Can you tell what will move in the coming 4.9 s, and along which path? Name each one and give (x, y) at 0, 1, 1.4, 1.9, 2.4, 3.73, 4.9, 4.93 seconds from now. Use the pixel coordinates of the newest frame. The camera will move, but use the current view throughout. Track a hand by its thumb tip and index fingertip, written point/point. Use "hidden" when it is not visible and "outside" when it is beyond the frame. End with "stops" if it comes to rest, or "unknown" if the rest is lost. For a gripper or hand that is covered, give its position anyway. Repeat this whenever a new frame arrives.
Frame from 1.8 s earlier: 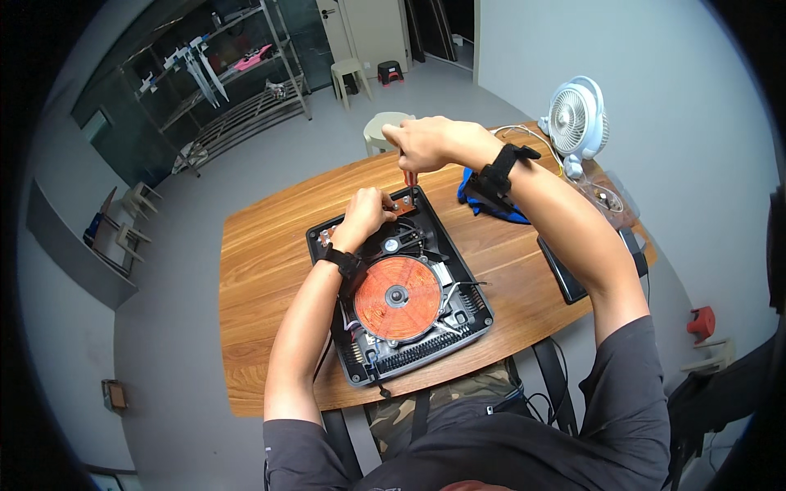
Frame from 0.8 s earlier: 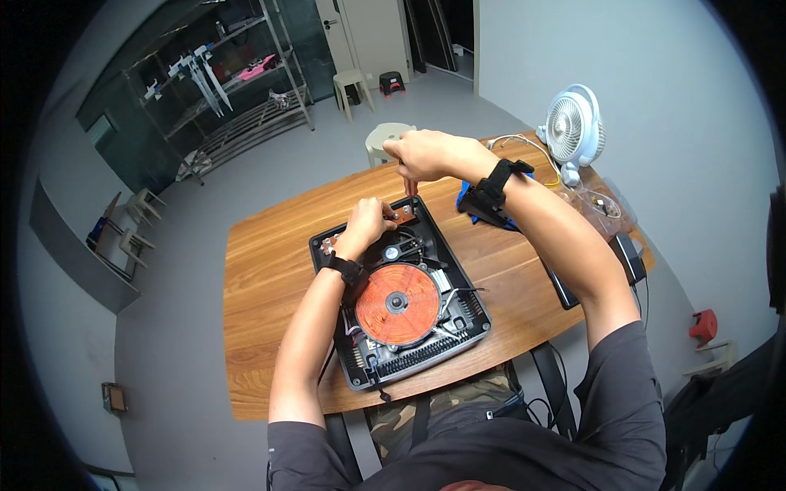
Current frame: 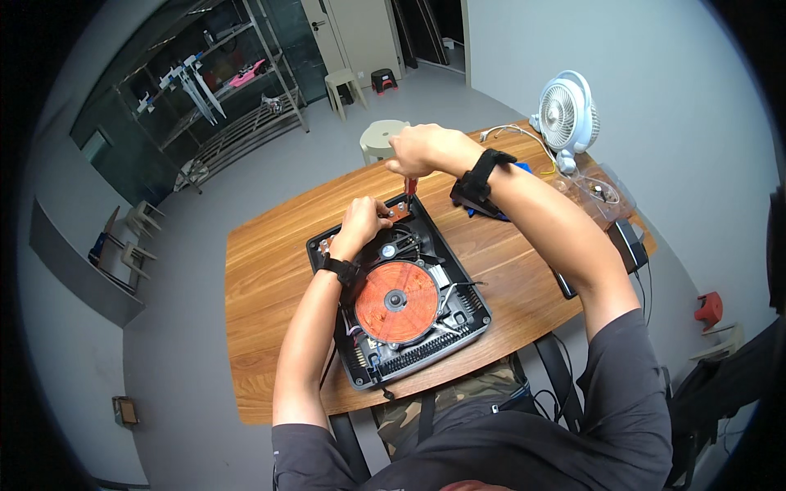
left hand: (388, 225)/(384, 213) (387, 224)/(385, 213) (386, 226)/(384, 214) (387, 225)/(384, 212) (386, 225)/(384, 212) (295, 247)/(298, 243) (297, 246)/(299, 243) (301, 244)/(303, 241)
right hand: (396, 167)/(407, 157) (392, 170)/(391, 154) (400, 172)/(404, 165) (406, 182)/(406, 167) (410, 185)/(420, 179) (405, 188)/(413, 182) (403, 177)/(404, 165) (399, 176)/(402, 165)

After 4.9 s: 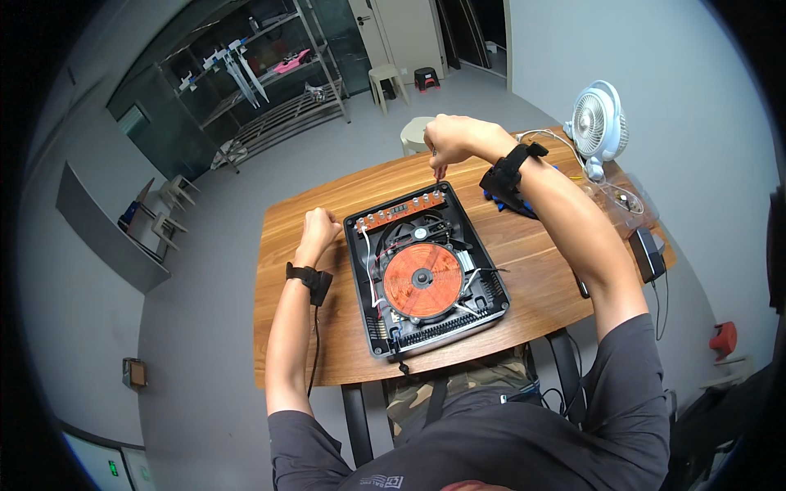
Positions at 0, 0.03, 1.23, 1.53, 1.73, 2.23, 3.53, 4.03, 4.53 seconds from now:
red and white handled screwdriver: (438, 171) (432, 169) (423, 166) (425, 167) (427, 168) (452, 160) (441, 165) (435, 165) (427, 163)
left hand: (334, 224)/(336, 222) (338, 223)/(339, 220) (376, 190)/(383, 195) (377, 189)/(384, 192) (380, 190)/(387, 193) (404, 204)/(400, 196) (418, 213)/(420, 201) stops
right hand: (439, 166)/(441, 156) (436, 165)/(439, 155) (431, 163)/(436, 155) (433, 163)/(438, 155) (437, 164)/(441, 155) (458, 153)/(461, 142) (442, 163)/(437, 148) (428, 155)/(435, 148) (411, 142)/(415, 140)

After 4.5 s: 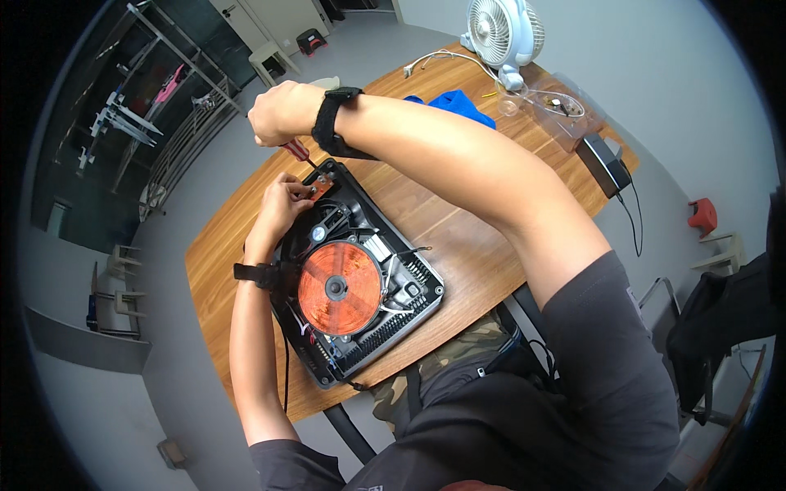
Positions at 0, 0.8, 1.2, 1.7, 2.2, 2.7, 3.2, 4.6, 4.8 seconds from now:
red and white handled screwdriver: (297, 150) (300, 144) (301, 149) (309, 148) (310, 148) (308, 153) (311, 151) stops
right hand: (268, 138)/(276, 129) (278, 132)/(285, 125) (283, 127)/(274, 124) (288, 131)/(278, 116) (289, 134)/(301, 137) (292, 140)/(296, 140) (296, 132)/(303, 137) (301, 136)/(310, 127) (309, 132)/(309, 125)

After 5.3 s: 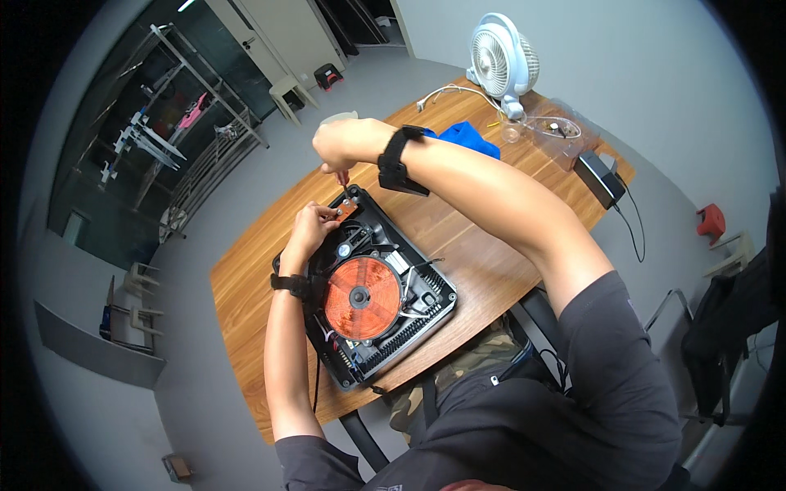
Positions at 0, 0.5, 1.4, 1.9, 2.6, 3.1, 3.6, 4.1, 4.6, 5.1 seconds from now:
red and white handled screwdriver: (343, 176) (319, 194) (373, 242) (396, 244) (391, 261) (387, 274) stops
black induction cooker base with copper coil: (364, 288) (364, 288) (364, 288) (364, 288) (364, 288) (365, 285) (362, 279) (422, 233) (453, 218) (439, 224)
left hand: (336, 226)/(334, 213) (340, 207)/(334, 188) (281, 271)/(276, 260) (286, 333)/(283, 331) (300, 311)/(300, 313) (313, 310)/(304, 314) (309, 307)/(300, 311) (359, 262)/(351, 269) (398, 250)/(393, 257) (398, 260)/(387, 249)
right hand: (330, 170)/(336, 160) (351, 154)/(371, 146) (432, 189)/(447, 185) (431, 205)/(446, 196) (424, 207)/(442, 195) (410, 239)/(424, 237) (414, 227)/(422, 227) (484, 178)/(498, 182) (513, 165)/(527, 168) (487, 165)/(506, 167)

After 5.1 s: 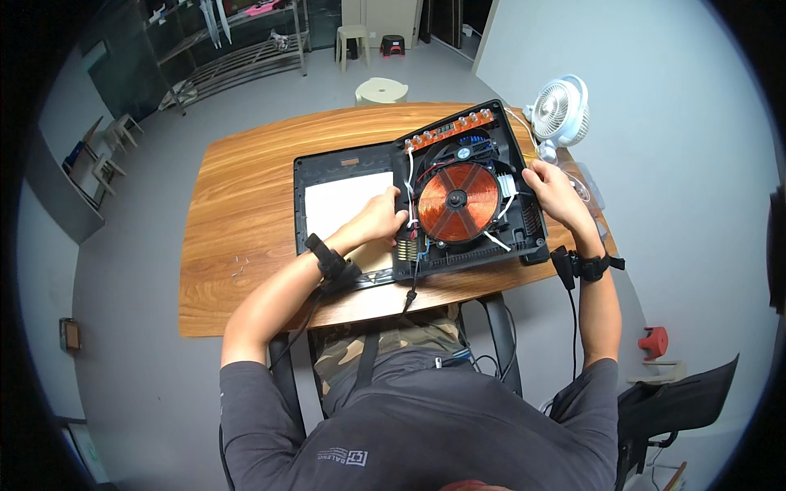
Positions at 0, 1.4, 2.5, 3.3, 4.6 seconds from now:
black induction cooker base with copper coil: (464, 195) (369, 177) (328, 203) (330, 209) (354, 210)
left hand: (406, 211)/(398, 198) (362, 117)/(359, 136) (276, 185)/(287, 196) (276, 197)/(274, 206) (292, 210)/(301, 222)
right hand: (525, 171)/(536, 182) (379, 140)/(376, 135) (379, 200)/(390, 209) (383, 201)/(390, 204) (399, 187)/(405, 195)

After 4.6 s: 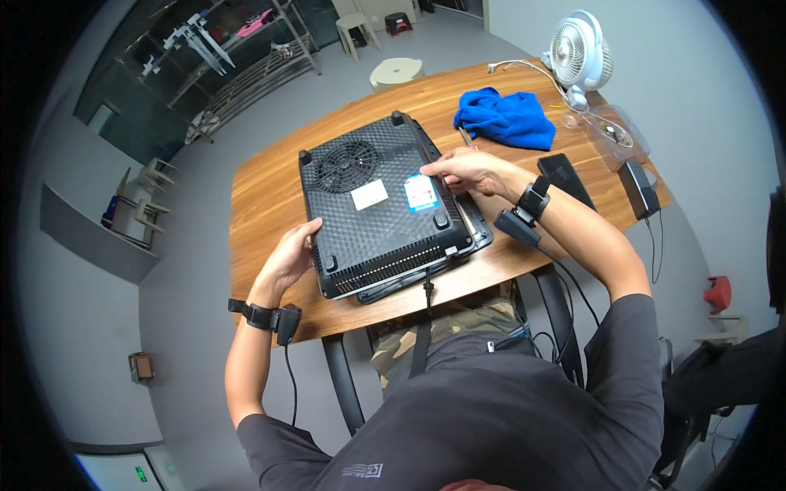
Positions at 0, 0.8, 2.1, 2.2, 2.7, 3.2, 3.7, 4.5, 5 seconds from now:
black induction cooker base with copper coil: (381, 204) (397, 206) stops
left hand: (318, 218)/(332, 226) (344, 221)/(347, 237) (355, 232)/(346, 237) (357, 232)/(345, 233) (356, 231)/(341, 228) (361, 233)/(344, 237) (360, 231)/(337, 226) (357, 235)/(335, 225) (352, 232)/(334, 222)
right hand: (422, 170)/(431, 176) (435, 168)/(444, 173) (437, 164)/(446, 167) (439, 165)/(447, 168) (438, 168)/(446, 169) (441, 168)/(450, 169) (440, 167)/(449, 171) (437, 171)/(448, 170) (433, 169)/(443, 171)

